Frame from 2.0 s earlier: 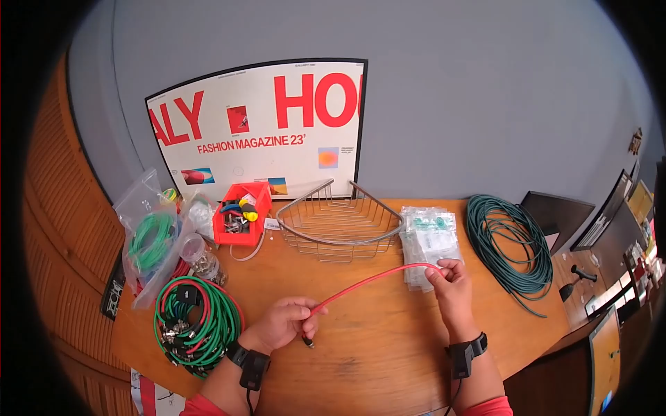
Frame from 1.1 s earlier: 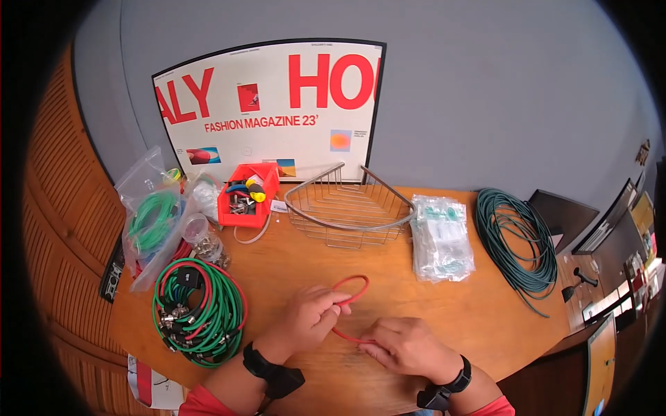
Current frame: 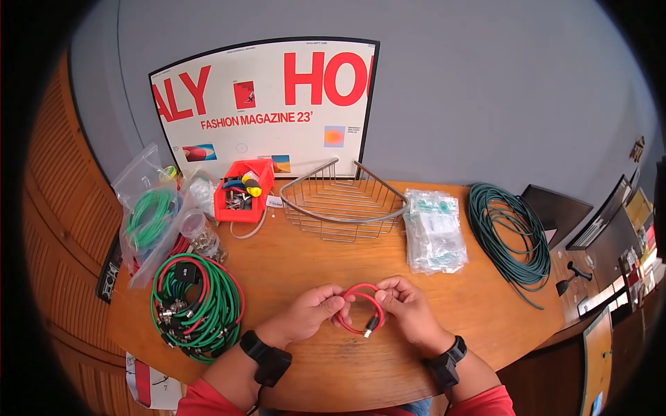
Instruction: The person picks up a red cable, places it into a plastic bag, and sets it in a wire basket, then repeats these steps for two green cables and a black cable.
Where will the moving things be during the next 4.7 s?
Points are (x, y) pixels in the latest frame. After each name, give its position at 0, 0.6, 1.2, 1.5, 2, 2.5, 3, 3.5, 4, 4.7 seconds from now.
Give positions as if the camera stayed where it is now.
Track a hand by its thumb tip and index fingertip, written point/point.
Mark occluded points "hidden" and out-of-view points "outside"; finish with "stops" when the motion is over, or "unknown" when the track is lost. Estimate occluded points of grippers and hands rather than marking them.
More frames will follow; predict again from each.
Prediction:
short red cable: (361, 308) (361, 299) (367, 301) (348, 302) (351, 290) (360, 305) (358, 295) (345, 290) (351, 295) (363, 323)
left hand: (341, 297)/(353, 301) (334, 288)/(351, 292) (358, 322)/(367, 304) (337, 299)/(336, 284) (342, 293)/(347, 282) (343, 304)/(360, 311) (327, 289)/(343, 299) (314, 272)/(326, 291) (333, 283)/(337, 285) (433, 258)/(428, 241)
right hand: (380, 290)/(376, 290) (372, 296)/(369, 297) (370, 302)/(366, 300) (354, 318)/(354, 312) (374, 300)/(375, 283) (374, 297)/(375, 287) (384, 288)/(387, 275) (365, 303)/(354, 301) (375, 294)/(364, 300) (375, 299)/(367, 301)

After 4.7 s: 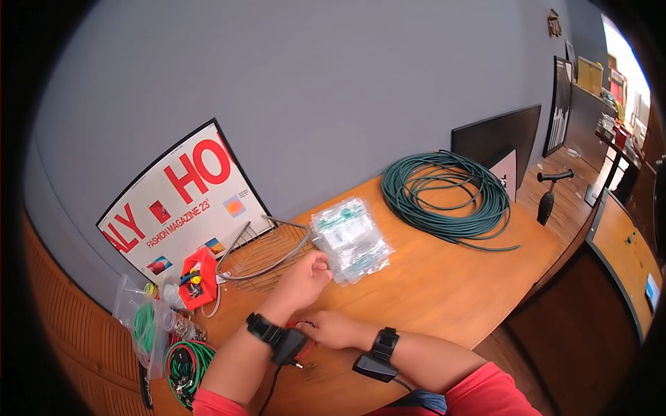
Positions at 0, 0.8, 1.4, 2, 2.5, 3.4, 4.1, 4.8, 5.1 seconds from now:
short red cable: (303, 348) (300, 358) (311, 317) (309, 313) (298, 319) (306, 349) (317, 331) (298, 354) (295, 352)
small clear plastic bag: (349, 239) (352, 244) (269, 339) (265, 334) (265, 331) (271, 345) (272, 340) (263, 339) (265, 334)
left hand: (330, 273)/(326, 258) (333, 249)/(328, 246) (259, 352)/(251, 339) (276, 352)/(269, 339) (282, 356)/(265, 338) (273, 351)/(262, 335) (289, 362)/(284, 358) (275, 352)/(276, 350) (270, 348)/(271, 345)
right hand: (300, 326)/(302, 329) (302, 331)/(302, 329) (313, 298)/(322, 311) (313, 293)/(318, 305) (305, 299)/(308, 310) (300, 330)/(316, 340) (313, 312)/(327, 322) (293, 335)/(303, 346) (292, 333)/(300, 343)

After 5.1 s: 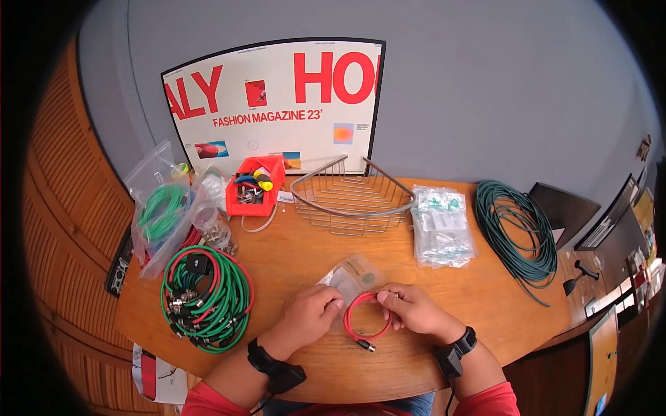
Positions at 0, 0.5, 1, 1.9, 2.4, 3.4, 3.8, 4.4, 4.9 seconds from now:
short red cable: (367, 316) (368, 314) (354, 310) (361, 320) (356, 317) (350, 304) (355, 295) (362, 321) (350, 314)
small clear plastic bag: (347, 285) (342, 289) (340, 293) (341, 301) (342, 301) (332, 291) (335, 297) (351, 331) (347, 319)
left hand: (339, 302)/(339, 299) (342, 311)/(340, 308) (336, 304)/(336, 296) (338, 308)/(345, 300) (339, 307)/(348, 299) (336, 294)/(345, 281) (306, 273)/(305, 250) (333, 300)/(339, 305) (329, 285)/(340, 294)
right hand: (379, 296)/(375, 308) (377, 298)/(379, 300) (374, 293)/(367, 301) (370, 299)/(366, 300) (373, 297)/(361, 293) (368, 297)/(362, 285) (381, 301)/(380, 294) (392, 323)/(382, 316) (371, 307)/(373, 289)

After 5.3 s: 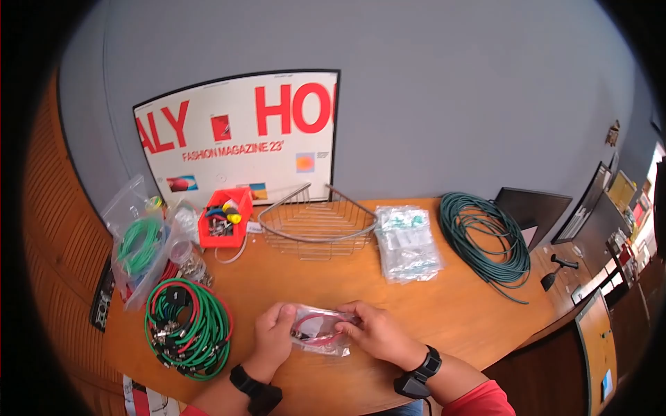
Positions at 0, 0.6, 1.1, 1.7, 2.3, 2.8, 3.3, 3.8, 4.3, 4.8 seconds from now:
short red cable: (318, 329) (329, 318) (331, 326) (362, 241) (309, 227) (298, 229) stops
small clear plastic bag: (321, 330) (332, 320) (329, 327) (353, 236) (305, 228) (297, 231) stops
left hand: (290, 305)/(301, 312) (294, 310)/(310, 315) (298, 309)/(311, 313) (295, 308)/(300, 306) (301, 313)/(300, 304) (300, 315)/(299, 304) (299, 316)/(297, 306) (284, 310)/(284, 298) (171, 292)/(177, 286) (177, 294)/(181, 284)
right hand: (338, 327)/(341, 309) (362, 311)/(354, 306) (347, 324)/(349, 307) (382, 250)/(380, 250) (313, 215)/(317, 216) (304, 211)/(308, 205) (305, 283)/(304, 273) (326, 325)/(326, 326) (332, 334)/(332, 330) (332, 334)/(333, 329)

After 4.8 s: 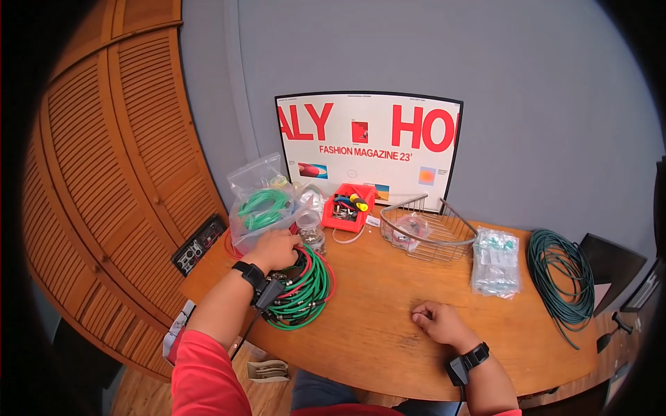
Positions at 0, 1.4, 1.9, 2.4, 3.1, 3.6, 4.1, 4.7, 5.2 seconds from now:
short red cable: (299, 263) (320, 216) (432, 286) (440, 265) (422, 297) (411, 305) stops
left hand: (294, 253)/(299, 246) (306, 211)/(318, 201) (418, 284)/(435, 275) (404, 285)/(413, 287) (414, 302)/(420, 298) (419, 316)/(417, 314) (415, 304)/(418, 290) (413, 305)/(413, 297) (419, 301)/(423, 303)
right hand: (416, 317)/(417, 315) (416, 316)/(417, 314) (427, 304)/(426, 293) (480, 270)/(483, 277) (414, 320)/(416, 307) (424, 303)/(424, 295) (421, 305)/(425, 294) (420, 311)/(420, 302) (420, 311)/(422, 291)

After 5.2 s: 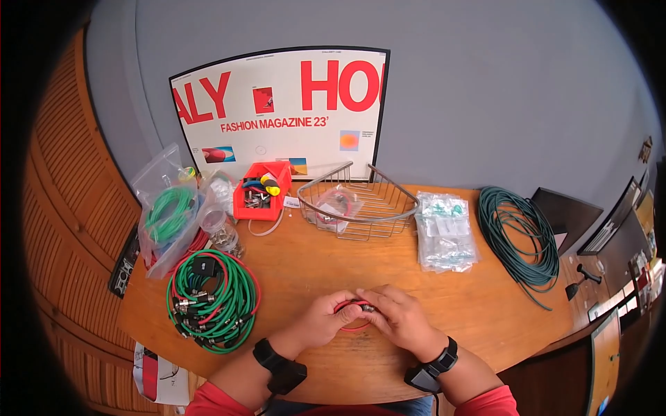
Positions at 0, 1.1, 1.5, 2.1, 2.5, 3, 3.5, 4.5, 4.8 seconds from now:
short red cable: (354, 314) (362, 306) (358, 302) (351, 308) (351, 309) (343, 290) (356, 319) (377, 296) (372, 297)
small clear plastic bag: hidden hidden hidden (448, 228) (442, 231) (324, 273) (322, 269) (351, 296) (349, 296)
left hand: (360, 307)/(367, 303) (355, 308)/(354, 293) (354, 306)/(356, 294) (346, 301)/(348, 303) (344, 301)/(344, 295) (328, 278)/(331, 267) (319, 271)/(323, 264) (334, 288)/(328, 268) (336, 286)/(335, 273)
right hand: (364, 315)/(361, 292) (369, 302)/(380, 287) (371, 299)/(379, 283) (436, 258)/(439, 251) (445, 252)/(460, 232) (352, 324)/(345, 304) (368, 314)/(373, 301) (386, 293)/(392, 277) (378, 297)/(384, 284)

